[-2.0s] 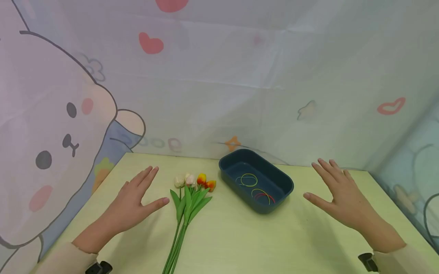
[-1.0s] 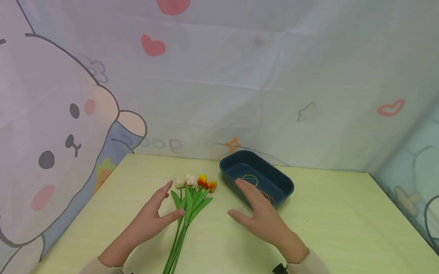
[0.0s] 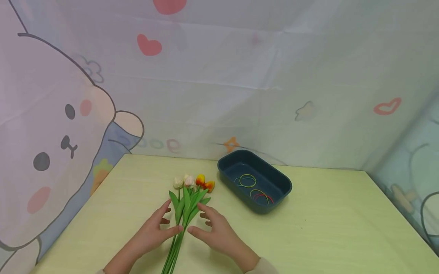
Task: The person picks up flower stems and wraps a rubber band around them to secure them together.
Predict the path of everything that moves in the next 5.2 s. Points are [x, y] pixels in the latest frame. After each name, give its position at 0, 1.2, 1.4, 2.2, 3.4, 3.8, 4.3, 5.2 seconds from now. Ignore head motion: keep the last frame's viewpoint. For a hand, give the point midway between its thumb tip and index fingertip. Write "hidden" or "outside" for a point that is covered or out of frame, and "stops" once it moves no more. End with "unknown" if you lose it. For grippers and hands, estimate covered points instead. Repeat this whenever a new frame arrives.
bunch of artificial tulips: [184, 217] [184, 217] [184, 218] [183, 218] [189, 200] [191, 187] [186, 183] [184, 184]
left hand: [179, 207] [179, 219] [181, 221] [185, 225] [196, 211] [201, 197] [198, 191] [197, 191]
right hand: [193, 209] [187, 224] [185, 226] [185, 227] [190, 207] [202, 202] [194, 213] [199, 219]

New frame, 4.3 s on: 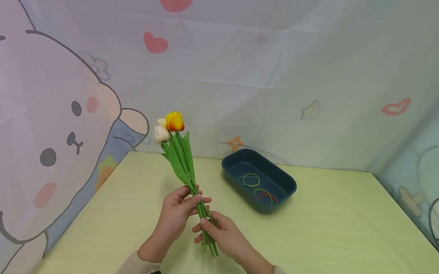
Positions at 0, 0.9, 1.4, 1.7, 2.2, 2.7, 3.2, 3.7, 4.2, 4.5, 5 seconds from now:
right hand: [198, 212] [203, 218] [206, 218] [206, 217] [206, 219] [206, 220] [205, 223] [206, 225] [207, 224] [211, 222] [251, 173]

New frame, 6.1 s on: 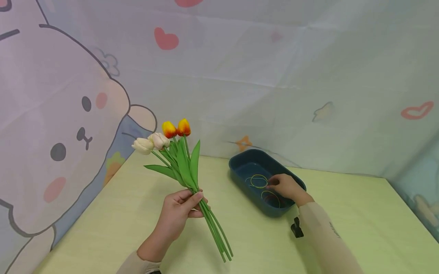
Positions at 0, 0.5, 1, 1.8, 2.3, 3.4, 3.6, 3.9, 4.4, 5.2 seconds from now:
bunch of artificial tulips: [191, 183] [191, 182] [191, 181] [192, 181] [185, 178] [178, 176] [181, 177] [188, 181] [200, 187] [214, 197]
yellow rubber band: [270, 199] [272, 197] [273, 195] [277, 176] [264, 192] [250, 217] [248, 216] [244, 215] stops
left hand: [204, 192] [205, 190] [205, 189] [206, 189] [201, 185] [193, 179] [196, 181] [202, 185] [212, 192] [224, 203]
right hand: [262, 182] [267, 190] [268, 187] [273, 174] [261, 188] [248, 209] [246, 208] [242, 206] [239, 206] [237, 203]

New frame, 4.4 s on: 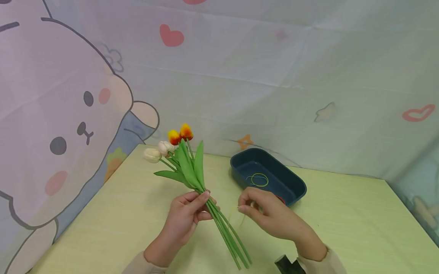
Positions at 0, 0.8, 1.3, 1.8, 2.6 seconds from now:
bunch of artificial tulips: [199, 186] [212, 197] [217, 200] [214, 195] [205, 187]
yellow rubber band: [236, 218] [237, 218] [238, 217] [237, 217] [227, 211]
left hand: [210, 192] [222, 203] [228, 207] [224, 205] [212, 200]
right hand: [237, 206] [235, 204] [236, 201] [243, 203] [247, 200]

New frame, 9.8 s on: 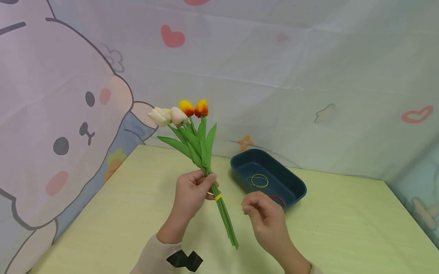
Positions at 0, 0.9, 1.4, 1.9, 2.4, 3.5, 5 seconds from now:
bunch of artificial tulips: [205, 167] [193, 165] [194, 165] [193, 165] [193, 165] [196, 165] [207, 168]
yellow rubber band: [219, 197] [211, 191] [213, 192] [213, 191] [214, 192] [220, 192] [227, 199]
left hand: [216, 176] [205, 169] [206, 169] [207, 170] [206, 169] [212, 171] [221, 177]
right hand: [239, 203] [229, 224] [226, 226] [228, 225] [228, 222] [234, 210] [236, 219]

